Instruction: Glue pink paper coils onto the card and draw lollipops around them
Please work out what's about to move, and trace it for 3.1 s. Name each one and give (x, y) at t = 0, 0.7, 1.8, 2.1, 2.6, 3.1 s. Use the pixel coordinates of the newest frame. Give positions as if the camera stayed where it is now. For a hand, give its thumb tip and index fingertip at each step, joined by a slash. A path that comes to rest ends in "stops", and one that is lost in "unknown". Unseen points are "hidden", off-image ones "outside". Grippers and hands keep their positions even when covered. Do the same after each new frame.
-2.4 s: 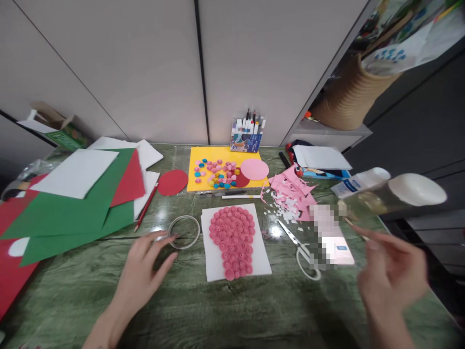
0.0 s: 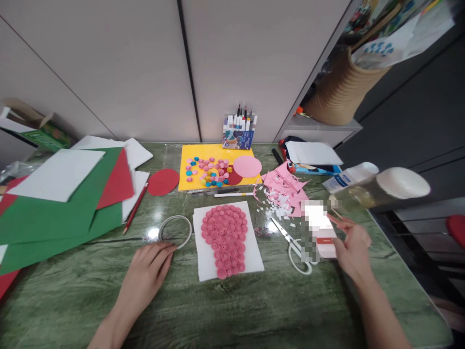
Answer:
left hand: (172, 258)/(176, 249) (171, 257)/(176, 248) (178, 243)/(183, 238) (184, 242)/(182, 244) (189, 239)/(187, 234) (183, 243)/(180, 247)
right hand: (334, 238)/(338, 230) (341, 249)/(344, 241) (269, 260)/(260, 249) (256, 250)/(243, 235) (250, 240)/(241, 230) (246, 244)/(236, 237)

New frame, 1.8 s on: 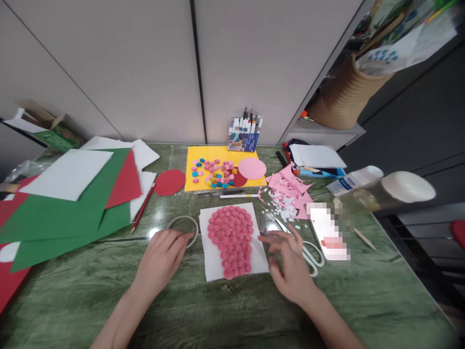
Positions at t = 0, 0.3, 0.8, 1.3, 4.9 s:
left hand: (186, 243)/(190, 238) (193, 242)/(190, 244) (196, 239)/(193, 235) (190, 243)/(188, 247) unknown
right hand: (276, 261)/(267, 250) (264, 250)/(251, 236) (257, 241)/(248, 231) (253, 245)/(244, 238) (270, 262)/(260, 265)

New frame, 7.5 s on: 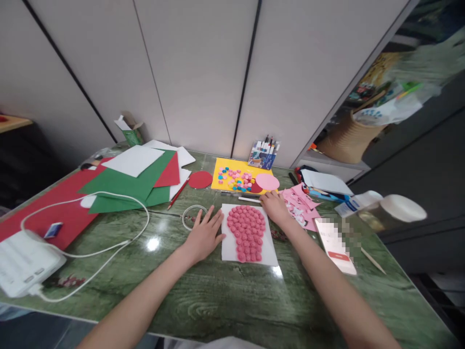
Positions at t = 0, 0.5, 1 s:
white marker with yellow end: (255, 201) (294, 223) (291, 234)
right hand: (259, 201)/(260, 196) (280, 223)/(284, 226) (278, 222)/(274, 218)

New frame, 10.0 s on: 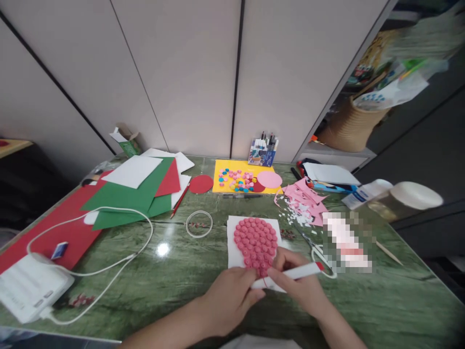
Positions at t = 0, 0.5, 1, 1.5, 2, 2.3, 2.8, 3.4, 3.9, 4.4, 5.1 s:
white marker with red tip: (291, 274) (291, 274) (308, 290) (370, 347) (355, 315) outside (312, 215) (303, 218) (300, 232) (304, 238) (300, 235)
small white marker cap: (258, 284) (257, 286) (271, 294) (297, 319) (299, 297) (252, 264) (222, 207) (222, 199) stops
left hand: (261, 293)/(258, 293) (261, 289)/(244, 305) (273, 305)/(250, 311) outside (318, 335)/(275, 329) (258, 276)/(244, 288) (223, 211)/(221, 211) (259, 255)/(264, 233) (288, 285)/(285, 255) (281, 278)/(280, 254) (281, 277)/(280, 257)
right hand: (267, 271)/(283, 282) (269, 267)/(282, 281) (285, 274)/(304, 295) (327, 310)/(357, 347) (325, 282)/(353, 307) (423, 247)/(450, 275) (302, 209)/(301, 213) (291, 214)/(291, 215) (282, 226)/(290, 230) (284, 233)/(294, 240) (282, 229)/(290, 235)

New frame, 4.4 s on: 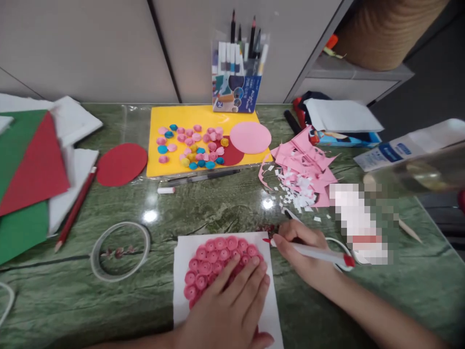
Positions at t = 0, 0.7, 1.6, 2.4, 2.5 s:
left hand: (271, 338)/(268, 281) (269, 330)/(268, 281) (268, 326)/(267, 281) stops

